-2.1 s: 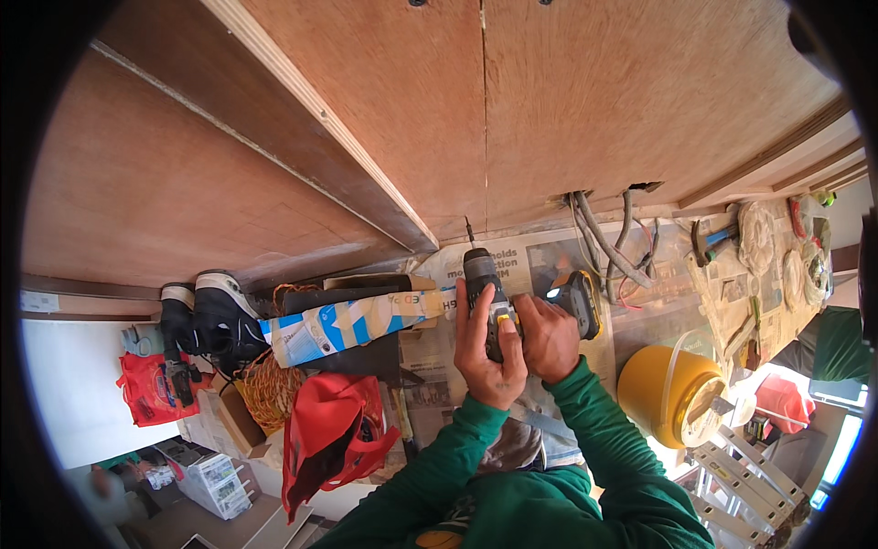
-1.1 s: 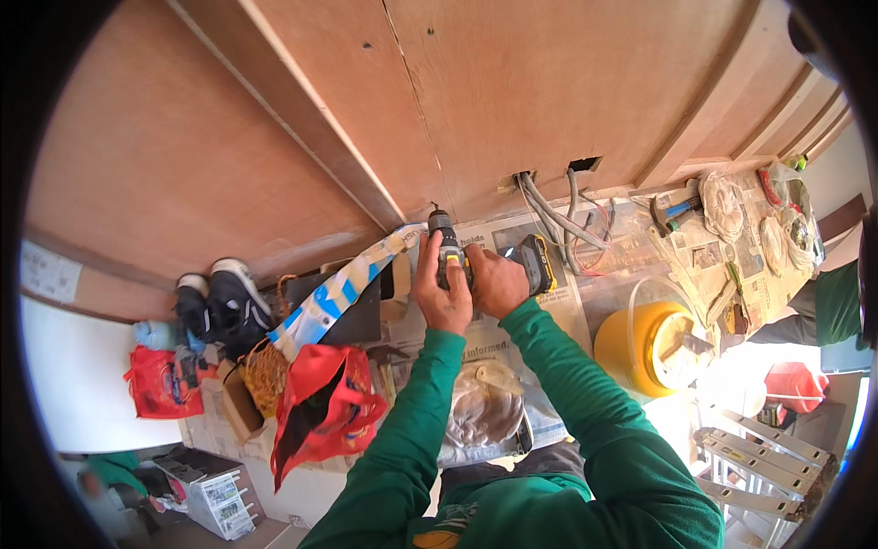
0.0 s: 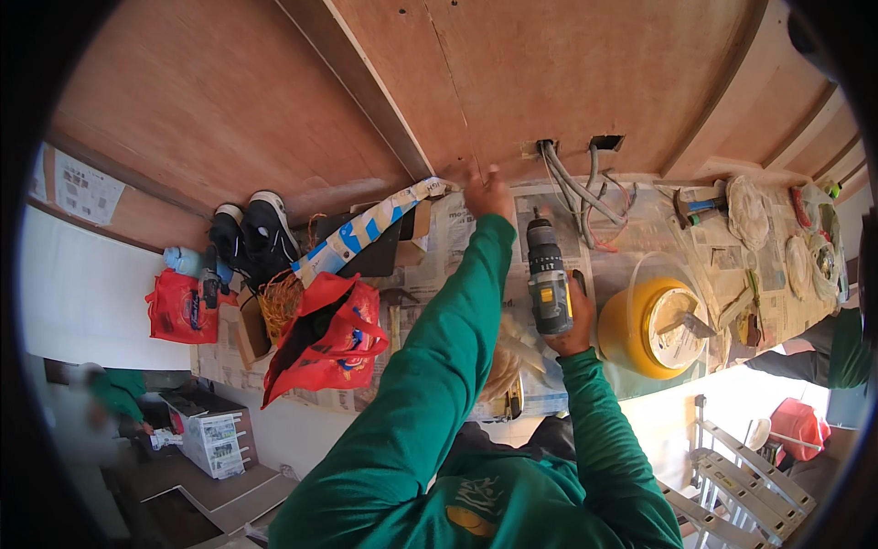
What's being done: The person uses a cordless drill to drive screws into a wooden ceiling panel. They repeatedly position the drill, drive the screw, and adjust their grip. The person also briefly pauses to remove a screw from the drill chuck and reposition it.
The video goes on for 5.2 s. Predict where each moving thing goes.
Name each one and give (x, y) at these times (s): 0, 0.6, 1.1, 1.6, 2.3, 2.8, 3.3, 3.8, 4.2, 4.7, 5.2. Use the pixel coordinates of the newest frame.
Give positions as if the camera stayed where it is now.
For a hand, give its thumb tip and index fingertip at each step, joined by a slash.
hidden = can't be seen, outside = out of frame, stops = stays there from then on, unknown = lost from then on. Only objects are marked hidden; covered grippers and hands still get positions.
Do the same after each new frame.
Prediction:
grey and yellow cordless drill: (549, 284) (591, 284) (568, 280) (513, 262) (481, 210) (505, 272) (489, 305) (480, 370) (460, 386) (448, 405) (486, 380)
thin metal drill bit: hidden hidden hidden hidden (471, 164) hidden hidden hidden hidden hidden (393, 336)
left hand: (492, 170)/(470, 166) (508, 158)/(496, 151) (488, 244)/(491, 243) (513, 254)/(502, 239) (491, 212)/(463, 192) (409, 223)/(453, 216) (390, 248)/(420, 256) (412, 304)/(428, 317) (346, 327)/(385, 343) (311, 333)/(349, 350) (352, 329)/(401, 326)
right hand: (533, 304)/(550, 272) (562, 298)/(574, 285) (547, 297)/(563, 277) (520, 303)/(530, 265) (507, 231)/(500, 205) (495, 308)/(498, 271) (481, 344)/(488, 313) (470, 400)/(476, 387) (466, 409)/(467, 401) (455, 419)/(448, 397) (484, 408)/(468, 388)

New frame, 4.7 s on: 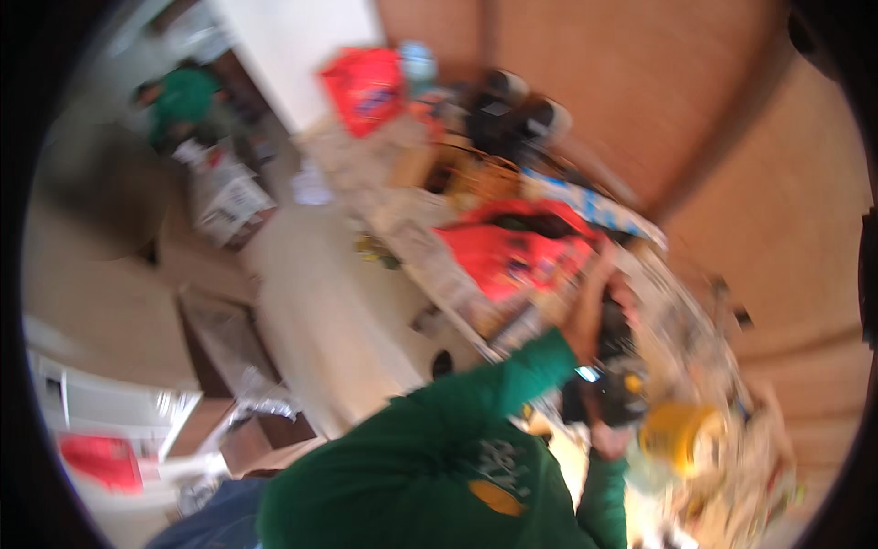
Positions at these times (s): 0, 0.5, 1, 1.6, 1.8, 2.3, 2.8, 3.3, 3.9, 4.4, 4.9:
grey and yellow cordless drill: (620, 377) (646, 383) (633, 397) (675, 394) (669, 397) (668, 403) (669, 405) (672, 409) (672, 408) (670, 402) (654, 399)
thin metal drill bit: hidden (623, 306) (637, 315) (654, 326) (660, 330) (658, 326) (656, 323) (663, 335) (664, 340) (642, 308) (627, 303)
left hand: (608, 252)/(612, 287) (617, 277)/(639, 307) (650, 285)/(642, 319) (662, 311)/(676, 327) (658, 310)/(670, 324) (652, 303)/(663, 315) (646, 295)/(659, 303) (660, 314)/(669, 323) (663, 320)/(671, 330) (660, 292)/(679, 322) (648, 283)/(647, 323)
right hand: (584, 392)/(594, 373) (614, 400)/(610, 379) (593, 402)/(602, 392) (649, 416)/(639, 388) (646, 422)/(635, 394) (645, 425)/(635, 397) (645, 431)/(636, 401) (646, 434)/(637, 404) (650, 434)/(638, 401) (642, 425)/(634, 395) (617, 415)/(619, 391)

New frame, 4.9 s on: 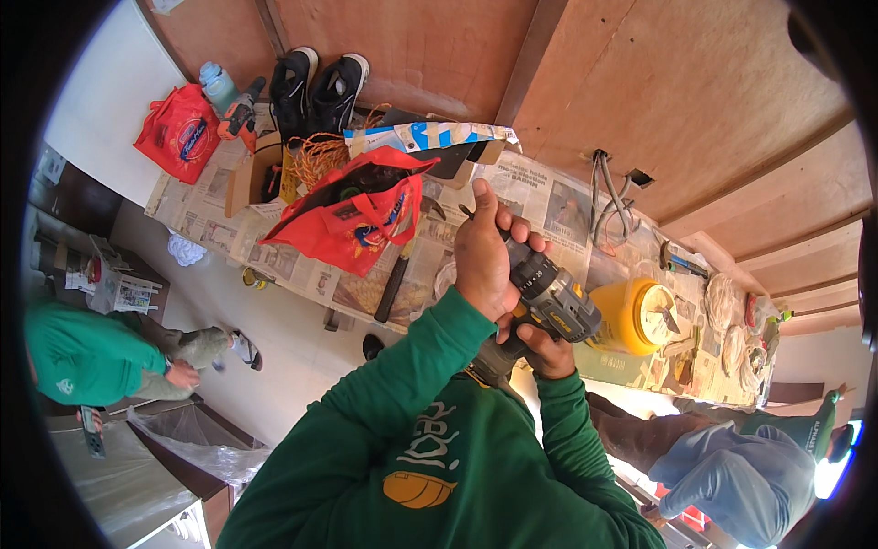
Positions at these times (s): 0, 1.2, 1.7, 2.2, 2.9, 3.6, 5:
grey and yellow cordless drill: (553, 296) (522, 305) (516, 304) (505, 306) (506, 301) (496, 308) (506, 297)
thin metal drill bit: (466, 211) (449, 213) (453, 212) (459, 209) (456, 206) (459, 213) (484, 211)
left hand: (476, 180)/(499, 222) (474, 193)/(477, 231) (482, 190)/(477, 226) (486, 197)/(480, 226) (479, 193)/(477, 224) (476, 206)/(463, 236) (511, 207)/(504, 230)
right hand: (523, 329)/(514, 302) (492, 331)/(496, 310) (489, 326)/(495, 305) (507, 322)/(522, 290) (492, 326)/(502, 299) (482, 336)/(498, 307) (496, 326)/(515, 283)

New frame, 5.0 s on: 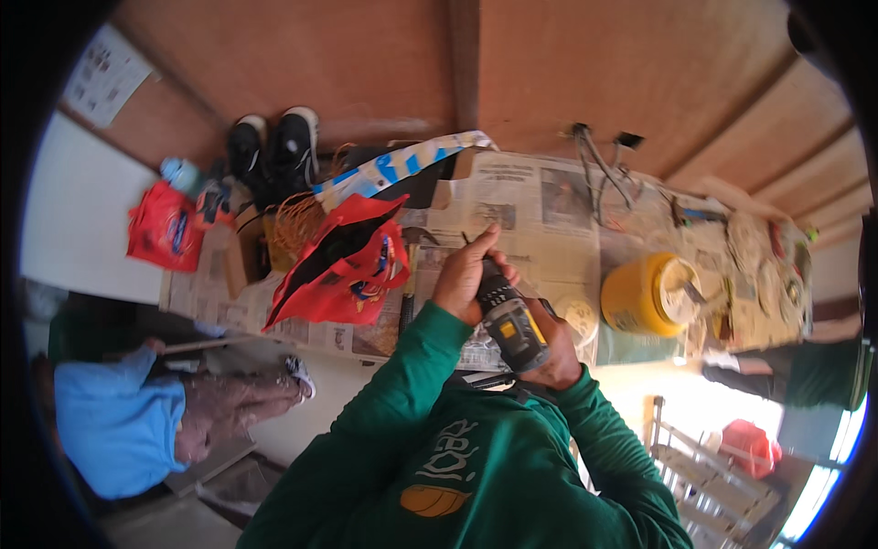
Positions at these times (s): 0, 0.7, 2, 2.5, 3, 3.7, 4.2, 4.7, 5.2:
grey and yellow cordless drill: (509, 321) (469, 302) (378, 504) outside (379, 447) (381, 452) (444, 490) (455, 488) (467, 485)
thin metal drill bit: (465, 237) hidden hidden outside (346, 454) hidden hidden hidden hidden
left hand: (492, 225)/(492, 250) (394, 214)/(410, 240) (332, 530)/(337, 512) outside (439, 527)/(454, 526) outside outside (317, 547)/(323, 545) outside
right hand: (506, 352)/(516, 304) (457, 314)/(456, 289) (399, 503)/(377, 494) outside (387, 459)/(380, 450) (390, 467)/(390, 455) (428, 496)/(435, 493) (434, 486)/(440, 480) (426, 489)/(431, 481)

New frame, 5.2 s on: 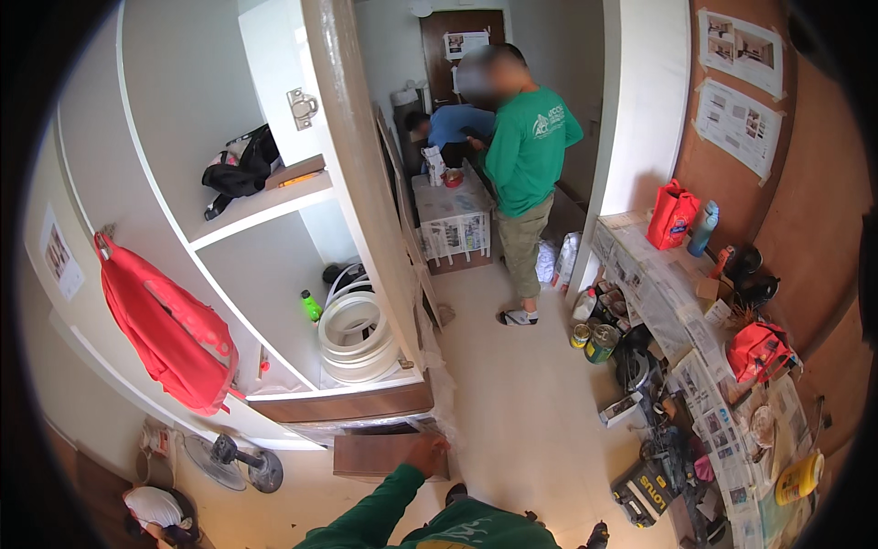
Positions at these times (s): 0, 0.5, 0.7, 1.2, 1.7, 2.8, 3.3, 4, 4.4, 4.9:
grey and yellow cordless drill: (598, 538) (564, 542) (550, 543) outside outside outside outside outside outside (767, 508)
thin metal drill bit: hidden hidden hidden hidden outside (713, 529) hidden hidden (706, 535) (772, 472)
left hand: (446, 449)/(444, 448) (412, 403)/(407, 398) (423, 413)/(422, 397) (558, 484)/(567, 470) (645, 470)/(651, 459) (706, 410)/(704, 399) (645, 392)/(640, 390) (635, 418)/(627, 414) (630, 430)/(623, 435) (758, 442)/(749, 448)
right hand: (568, 513)/(575, 513) (549, 498)/(558, 498) (543, 524)/(552, 525) outside outside outside outside outside outside (756, 513)/(755, 516)

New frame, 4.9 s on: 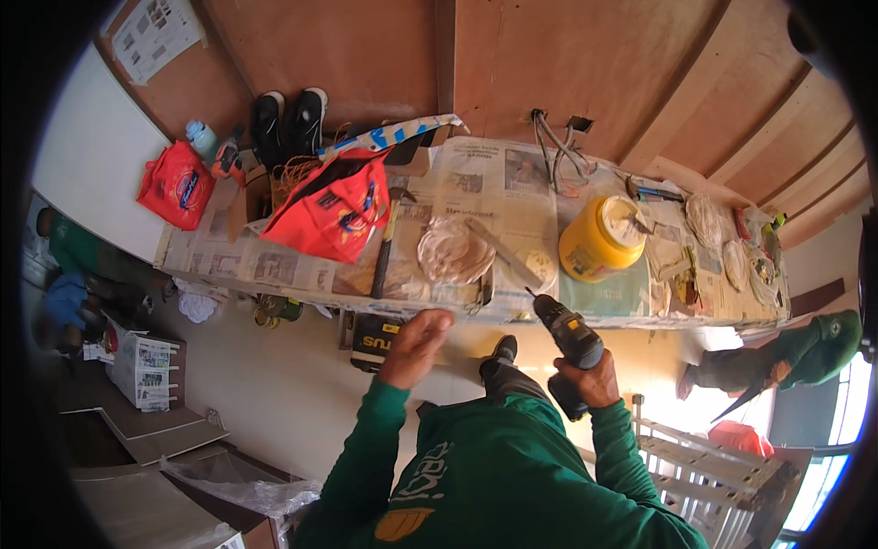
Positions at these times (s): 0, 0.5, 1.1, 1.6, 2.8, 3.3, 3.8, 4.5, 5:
grey and yellow cordless drill: (573, 336) (498, 264) (469, 215) (530, 158) (470, 157) stops
thin metal drill bit: (530, 291) (468, 187) (452, 149) (488, 122) (474, 124) stops
left hand: (443, 319)/(449, 316) (504, 223)/(489, 215) (476, 184)/(472, 179) (469, 148)/(479, 165) (483, 161)/(463, 160) (493, 155)/(472, 161) (493, 156)/(473, 158) (495, 156)/(474, 160) (494, 157)/(478, 166)
right hand: (557, 366)/(564, 356) (519, 293)/(510, 234) (468, 238)/(479, 198) (514, 175)/(511, 168) (480, 191)/(486, 166) (490, 180)/(491, 167) stops

